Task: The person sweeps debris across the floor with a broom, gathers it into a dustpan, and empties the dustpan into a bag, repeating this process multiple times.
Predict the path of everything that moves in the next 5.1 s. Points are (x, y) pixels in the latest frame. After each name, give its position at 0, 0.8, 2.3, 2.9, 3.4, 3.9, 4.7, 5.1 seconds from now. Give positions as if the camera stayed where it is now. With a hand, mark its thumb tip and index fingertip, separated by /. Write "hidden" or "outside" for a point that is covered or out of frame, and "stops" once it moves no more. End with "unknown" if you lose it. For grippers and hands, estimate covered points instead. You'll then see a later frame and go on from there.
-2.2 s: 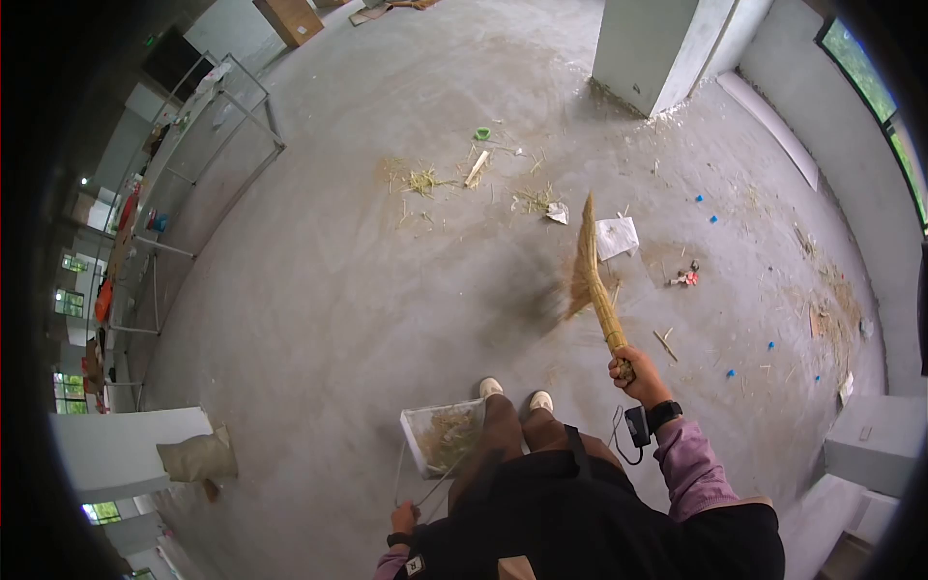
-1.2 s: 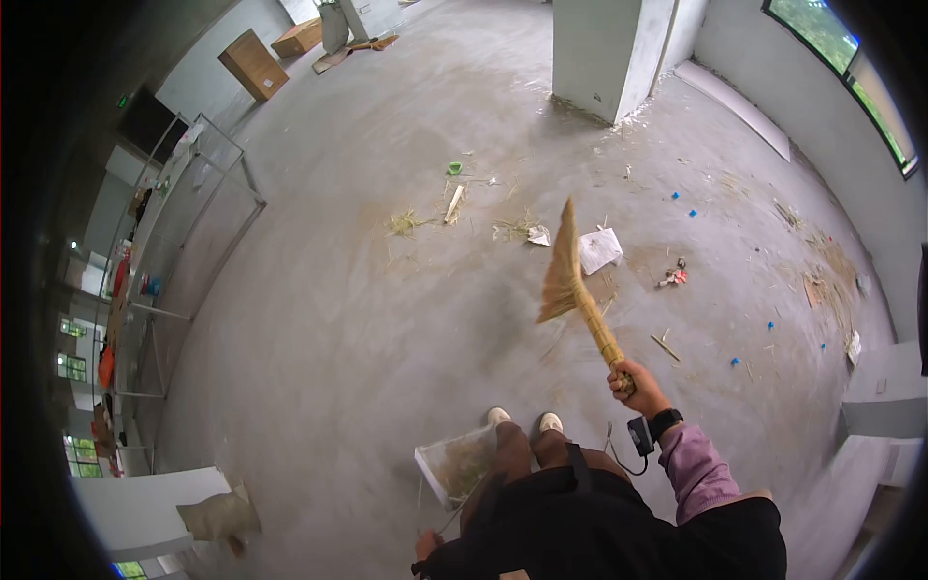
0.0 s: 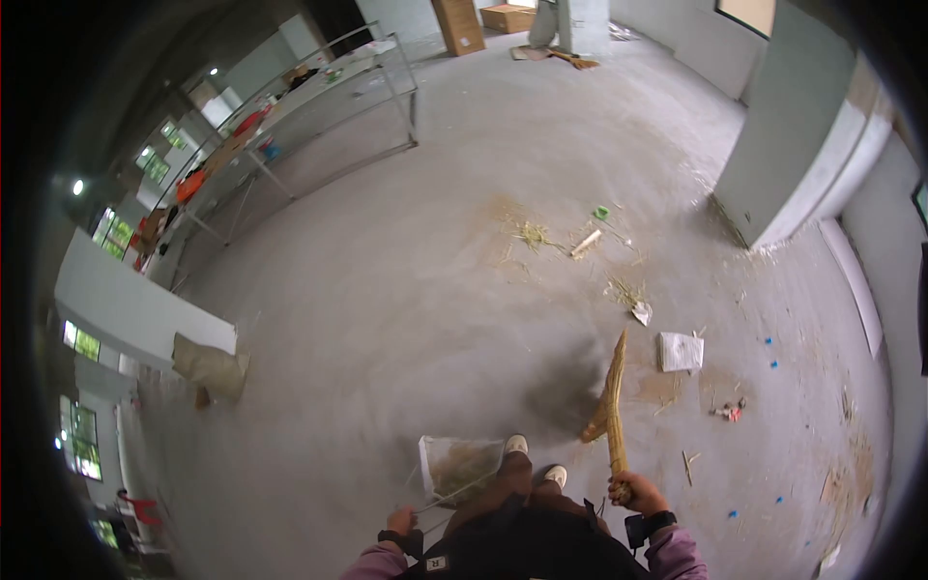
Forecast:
straw broom: (612, 406) (577, 367) (489, 294) (436, 270) (349, 260) (292, 269) (235, 301) (221, 310)
metal dustpan with wire handle: (461, 470) (429, 449) (406, 444) (346, 406) (283, 381) (273, 382) (228, 389) (203, 383)
left hand: (412, 509)/(413, 513) (400, 484)/(405, 491) (403, 492)/(398, 487) (342, 438)/(344, 444) (294, 408)/(298, 415) (266, 408)/(267, 411) (227, 410)/(227, 413) (200, 401)/(201, 403)
right hand: (618, 476)/(615, 478) (584, 410)/(584, 413) (449, 272)/(452, 276) (386, 243)/(387, 246) (304, 246)/(306, 251) (258, 258)/(261, 261) (204, 299)/(206, 299) (190, 305)/(190, 308)

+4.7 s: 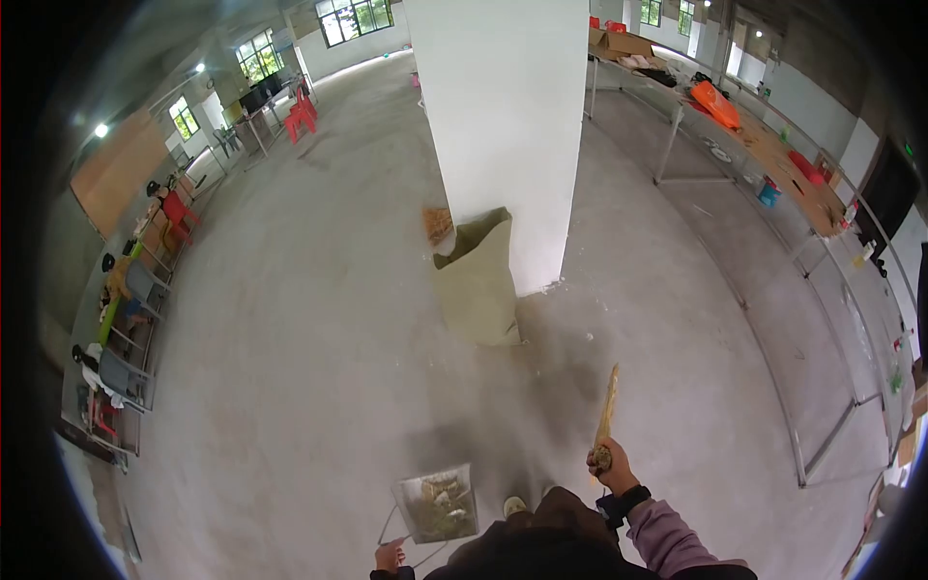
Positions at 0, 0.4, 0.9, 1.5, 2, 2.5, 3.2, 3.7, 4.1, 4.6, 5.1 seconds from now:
straw broom: (605, 428) (582, 347) (555, 295) (560, 284) stops
metal dustpan with wire handle: (438, 503) (429, 399) (423, 351) (430, 306) (397, 305) (421, 330) (451, 307) (440, 236) (448, 203) (455, 158) (435, 161)
olive-green woven sack: (478, 280) (478, 280) (478, 280) (478, 280) (478, 280) (478, 280) (478, 280) (478, 280) (490, 280) (495, 288) (506, 283)
left hand: (399, 540)/(395, 547) (387, 450)/(385, 457) (379, 386)/(374, 391) (383, 333)/(384, 339) (387, 328)/(392, 332) (394, 303)/(413, 303) (459, 256)/(499, 249) (402, 244)/(406, 247) (429, 245)/(425, 242) (443, 246)/(438, 239) (443, 253)/(455, 247)
right hand: (601, 440)/(600, 445) (575, 306)/(571, 310) (560, 215)/(553, 217) (540, 320)/(539, 324) (437, 353)/(441, 356) (413, 351)/(412, 358) (495, 292)/(488, 306) (538, 209)/(521, 235) (532, 135)/(515, 163) (517, 68)/(509, 95) (499, 55)/(491, 78)

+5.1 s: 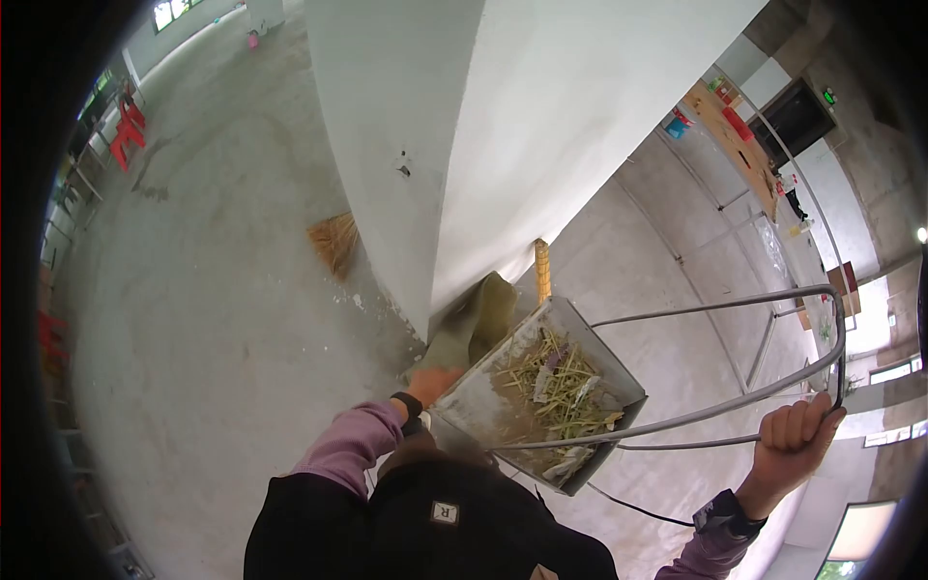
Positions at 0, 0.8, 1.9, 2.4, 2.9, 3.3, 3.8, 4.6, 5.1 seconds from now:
metal dustpan with wire handle: (541, 396) (528, 408) (503, 427) (504, 443) (504, 431) (491, 431) (467, 439) (468, 415) (516, 387)
olive-green woven sack: (471, 325) (470, 335) (467, 342) (468, 349) (467, 351) (465, 354) (464, 360) (461, 355) (469, 339)
left hand: (453, 387)/(462, 370) (429, 378)/(424, 374) (430, 401)/(426, 393) (431, 411)/(427, 402) (434, 407)/(428, 400) (427, 407)/(423, 401) (421, 408)/(418, 402) (424, 400)/(421, 393) (430, 406)/(424, 416)
right hand: (843, 410)/(811, 436) (836, 431)/(797, 451) (772, 293)/(743, 350) (732, 261)/(713, 322) (715, 254)/(701, 314) (699, 255)/(685, 321) (655, 261)/(647, 331) (706, 276)/(686, 339) (789, 352)/(753, 393)

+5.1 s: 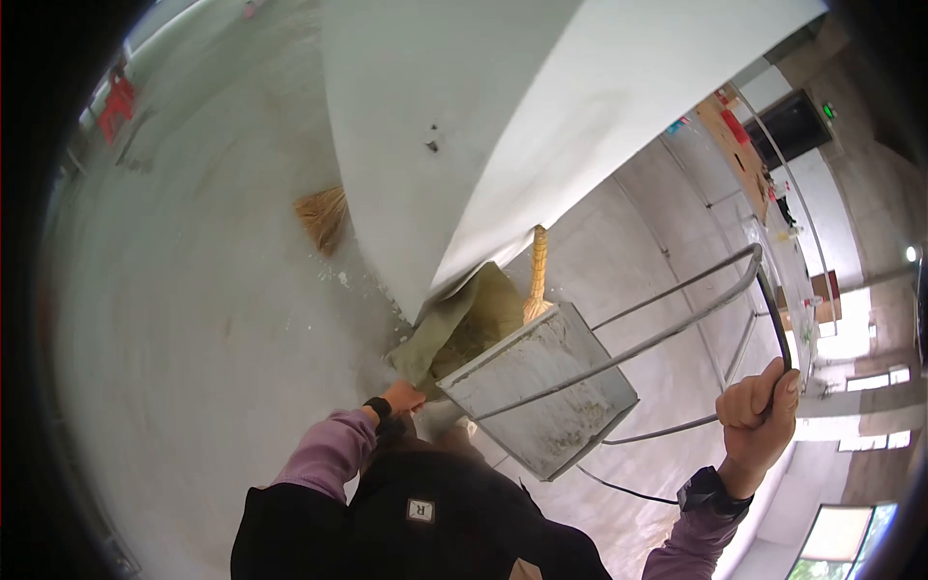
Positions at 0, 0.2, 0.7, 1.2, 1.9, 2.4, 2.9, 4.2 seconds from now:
straw broom: (538, 287) (538, 287) (538, 287) (538, 287) (538, 287) (546, 303) (560, 308) (633, 337)
metal dustpan with wire handle: (541, 391) (563, 376) (623, 421) (603, 448) (557, 503) (575, 488) (607, 459) (689, 415)
olive-green woven sack: (461, 326) (473, 319) (486, 317) (504, 333) (516, 346) (548, 345) (548, 345) hidden
left hand: (424, 397)/(418, 406) (435, 366)/(434, 369) (450, 343)/(450, 353) (501, 375)/(493, 381) (550, 321)/(546, 320) (552, 245)/(543, 251) (586, 252)/(574, 249) (668, 364)/(678, 360)
right hand: (800, 372)/(764, 406) (778, 383)/(749, 409) (701, 420)/(689, 435) (611, 476)/(604, 481) (560, 518)/(556, 517) (577, 525)/(566, 527) (606, 481)/(595, 485) (696, 382)/(676, 377)

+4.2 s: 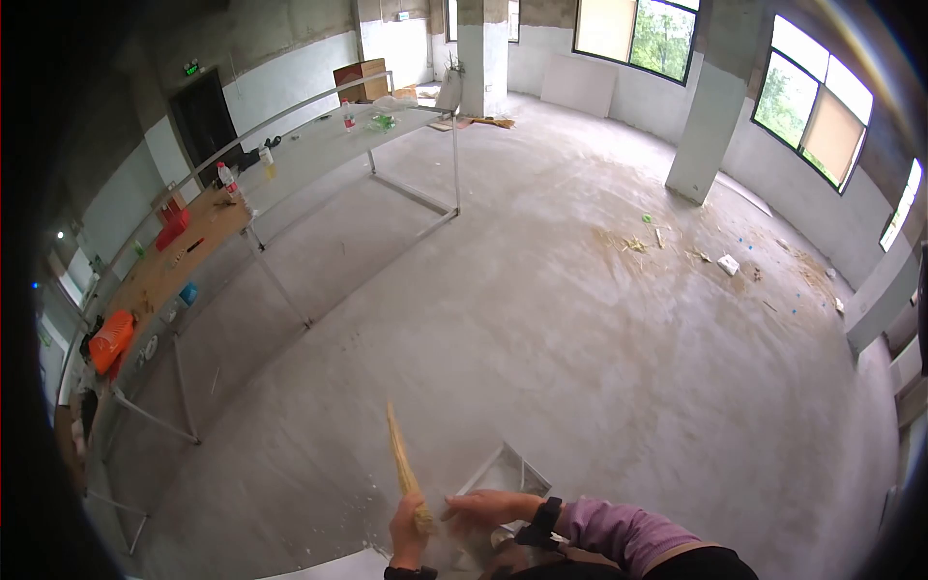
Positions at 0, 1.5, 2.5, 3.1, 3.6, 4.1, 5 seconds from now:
straw broom: (406, 476) (638, 481) (689, 458) (688, 448) (704, 408) (717, 362) (699, 276)
metal dustpan with wire handle: (503, 486) (528, 474) (551, 468) (559, 429) (600, 356) (625, 326) (647, 278)
left hand: (431, 515)/(421, 502) (523, 506)/(517, 515) (489, 456)/(496, 471) (523, 409)/(522, 421) (570, 349)/(568, 359) (600, 314)/(599, 321) (632, 272)/(633, 278)
right hand: (449, 500)/(448, 524) (646, 491)/(644, 497) (725, 470)/(720, 474) (716, 442)/(712, 447) (742, 382)/(737, 386) (754, 329)/(750, 330) (730, 237)/(727, 239)

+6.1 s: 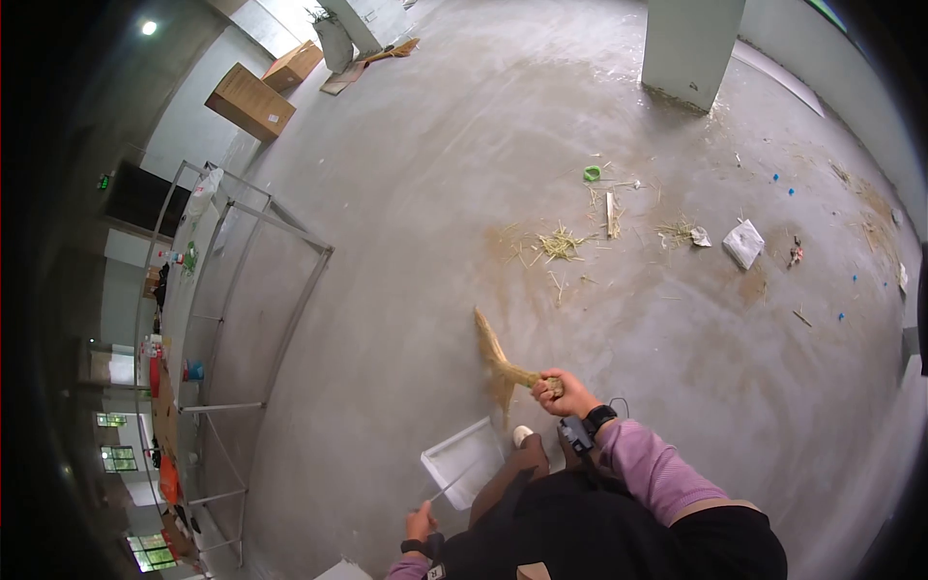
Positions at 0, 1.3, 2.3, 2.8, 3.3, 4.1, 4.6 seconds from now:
straw broom: (506, 370) (555, 347) (545, 355) (626, 318) (505, 332) (529, 290) (527, 287)
metal dustpan with wire handle: (465, 463) (482, 447) (491, 445) (490, 452) (479, 448) (455, 429) (464, 414)
left hand: (426, 504)/(429, 517) (438, 494)/(443, 510) (452, 493)/(453, 508) (454, 499)/(454, 510) (448, 497)/(450, 512) (433, 476)/(434, 490) (438, 469)/(437, 480)
right hand: (542, 372)/(544, 379) (621, 361)/(612, 367) (601, 363)/(587, 372) (648, 354)/(644, 363) (550, 366)/(550, 375) (601, 292)/(582, 302) (552, 323)/(551, 332)

